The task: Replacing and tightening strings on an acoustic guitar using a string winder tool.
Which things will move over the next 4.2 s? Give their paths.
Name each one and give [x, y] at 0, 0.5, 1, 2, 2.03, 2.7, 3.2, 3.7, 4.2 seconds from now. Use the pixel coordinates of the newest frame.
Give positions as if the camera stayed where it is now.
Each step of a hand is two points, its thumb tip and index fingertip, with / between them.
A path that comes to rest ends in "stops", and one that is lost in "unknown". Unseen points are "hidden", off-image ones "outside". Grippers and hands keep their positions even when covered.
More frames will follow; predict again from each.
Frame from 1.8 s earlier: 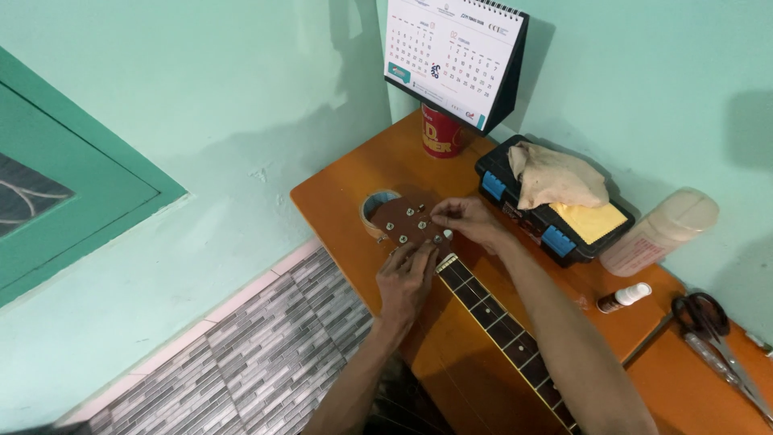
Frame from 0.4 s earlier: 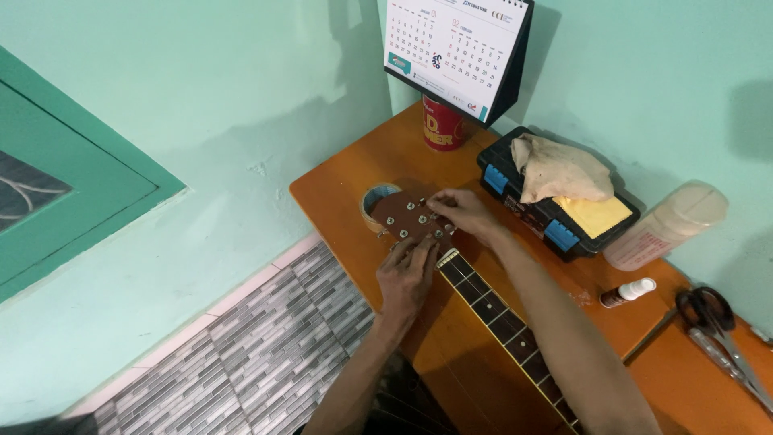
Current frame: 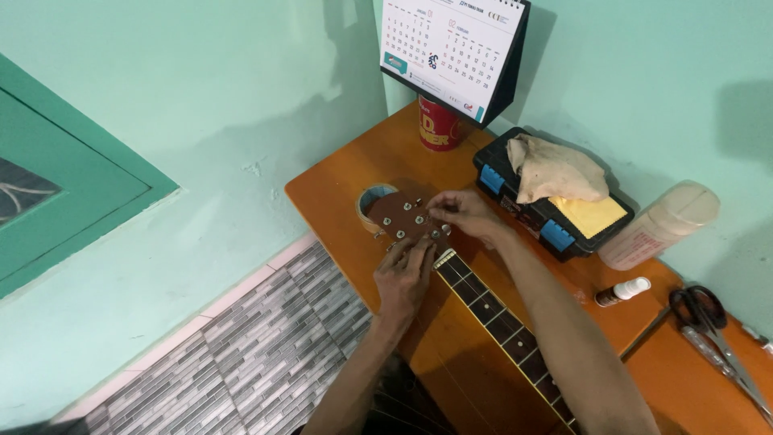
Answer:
acoustic guitar: [486, 307] [487, 309] [498, 321] [506, 324] [506, 324] [507, 322] [506, 321] [508, 323] [512, 326]
left hand: [431, 246]/[428, 241] [434, 248]/[434, 246] [439, 277]/[442, 275] [428, 216]/[423, 212] [428, 215]/[422, 213] [403, 191]/[408, 192] [411, 191]/[409, 191] [415, 174]/[418, 172] [417, 190]/[419, 185]
right hand: [428, 213]/[427, 207] [431, 202]/[429, 201] [449, 218]/[452, 227] [441, 258]/[441, 267] [441, 258]/[442, 268] [445, 254]/[448, 267] [470, 268]/[468, 279] [453, 285]/[461, 299] [455, 300]/[466, 316]

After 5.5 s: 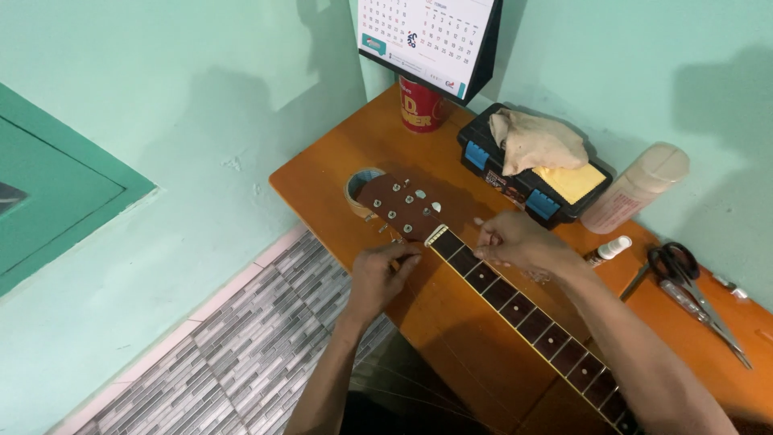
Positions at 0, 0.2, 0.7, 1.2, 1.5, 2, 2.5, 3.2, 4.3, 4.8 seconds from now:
acoustic guitar: [517, 309] [517, 309] [507, 302] [503, 295] [504, 298] [494, 296] stops
left hand: [419, 259]/[424, 253] [431, 258]/[434, 252] [435, 254]/[436, 249] [432, 250]/[435, 247] [442, 237]/[443, 228] stops
right hand: [473, 258]/[484, 259] [475, 257]/[493, 264] [433, 222]/[447, 226] [442, 225]/[453, 233] [444, 238]/[452, 253] [428, 189]/[442, 211] [432, 209]/[429, 205] [429, 203]/[428, 201] [427, 199]/[436, 212] [430, 211]/[428, 200]

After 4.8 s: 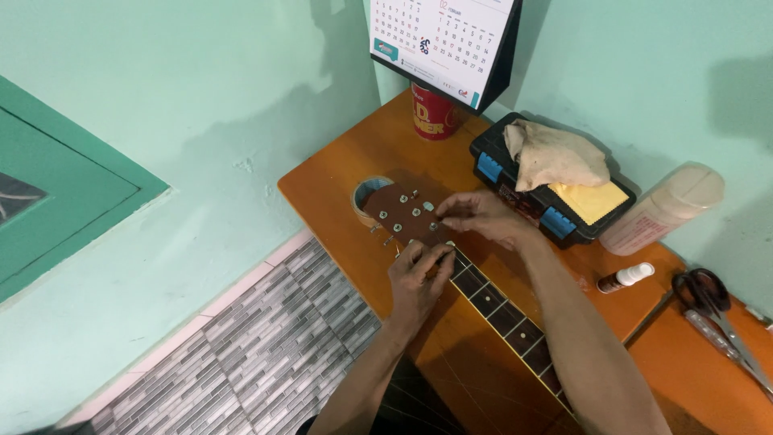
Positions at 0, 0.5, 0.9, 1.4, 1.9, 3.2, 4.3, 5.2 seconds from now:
acoustic guitar: [501, 313] [501, 313] [501, 313] [500, 312] [499, 313] [500, 314] [521, 334] [510, 315]
left hand: [450, 251]/[450, 249] [453, 252]/[451, 250] [449, 251]/[449, 250] [447, 251]/[447, 248] [445, 250]/[446, 249] [424, 233]/[426, 233] [428, 224]/[431, 222] [429, 218]/[431, 219]
right hand: [439, 224]/[437, 212] [439, 214]/[456, 231] [442, 225]/[438, 214] [437, 216]/[446, 228] [439, 223]/[435, 215] [435, 216]/[439, 225] [457, 232]/[452, 224] [446, 214]/[443, 210]

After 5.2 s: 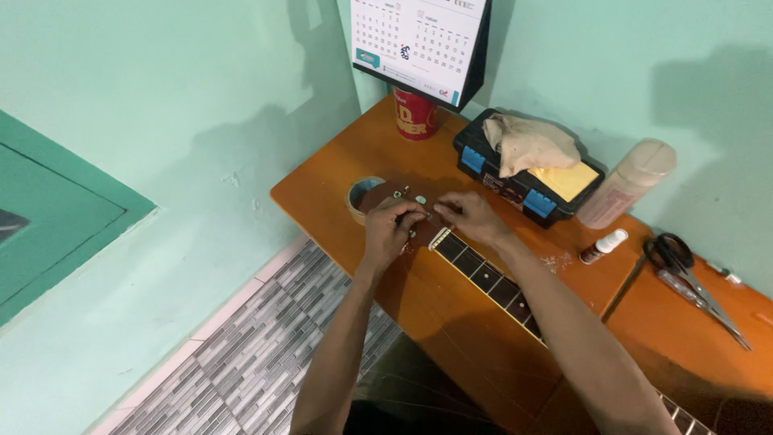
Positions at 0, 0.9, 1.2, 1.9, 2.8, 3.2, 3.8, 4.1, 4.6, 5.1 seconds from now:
acoustic guitar: [507, 294] [600, 366] [654, 414] outside outside outside outside outside outside outside
left hand: [424, 211]/[426, 211] [422, 210]/[425, 213] [421, 215]/[422, 217] [443, 185]/[445, 185] [627, 390]/[634, 349] [641, 434]/[617, 366] [615, 433]/[631, 357] [448, 280]/[473, 257] [417, 251]/[417, 206] [584, 400]/[638, 376]
right hand: [437, 208]/[434, 205] [472, 258]/[476, 253] [515, 301]/[524, 296] [641, 362]/[635, 356] outside outside outside outside outside [610, 423]/[658, 392]

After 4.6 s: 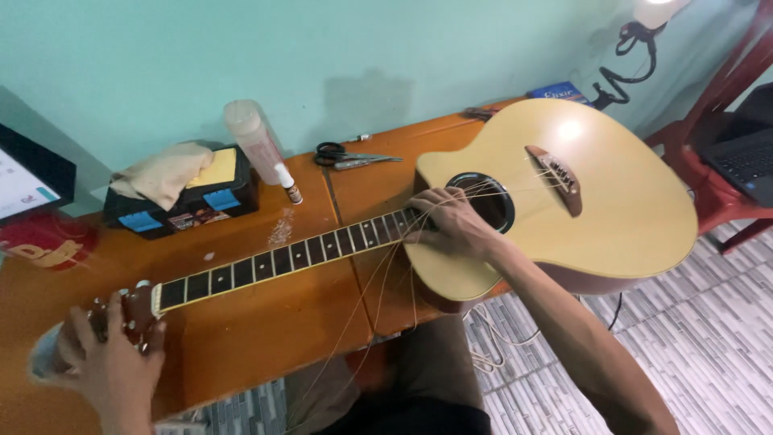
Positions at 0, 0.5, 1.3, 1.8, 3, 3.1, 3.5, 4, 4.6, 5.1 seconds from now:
acoustic guitar: [477, 208] [440, 220] [401, 221] [408, 227] [407, 226] [402, 226] [401, 226] [388, 223] [401, 226] [408, 229]
clear-handled screwdriver: [353, 164] [353, 164] [353, 164] [353, 164] [353, 164] [353, 164] [353, 164] [358, 166] [423, 103] [556, 172]
left hand: [162, 328]/[114, 299] [344, 266]/[343, 222] [219, 295]/[197, 262] [232, 289]/[211, 258] [363, 229]/[398, 209] [369, 233]/[396, 214] [377, 233]/[393, 217] [374, 228]/[387, 217] [388, 238]/[396, 223] [387, 231]/[389, 233]
right hand: [405, 240]/[404, 203] [361, 260]/[363, 218] [346, 256]/[336, 220] [316, 268]/[329, 215] [425, 214]/[418, 197] [436, 178]/[429, 165] [393, 143]/[389, 141] [379, 157]/[372, 155] [417, 120]/[423, 119] [543, 176]/[555, 164]

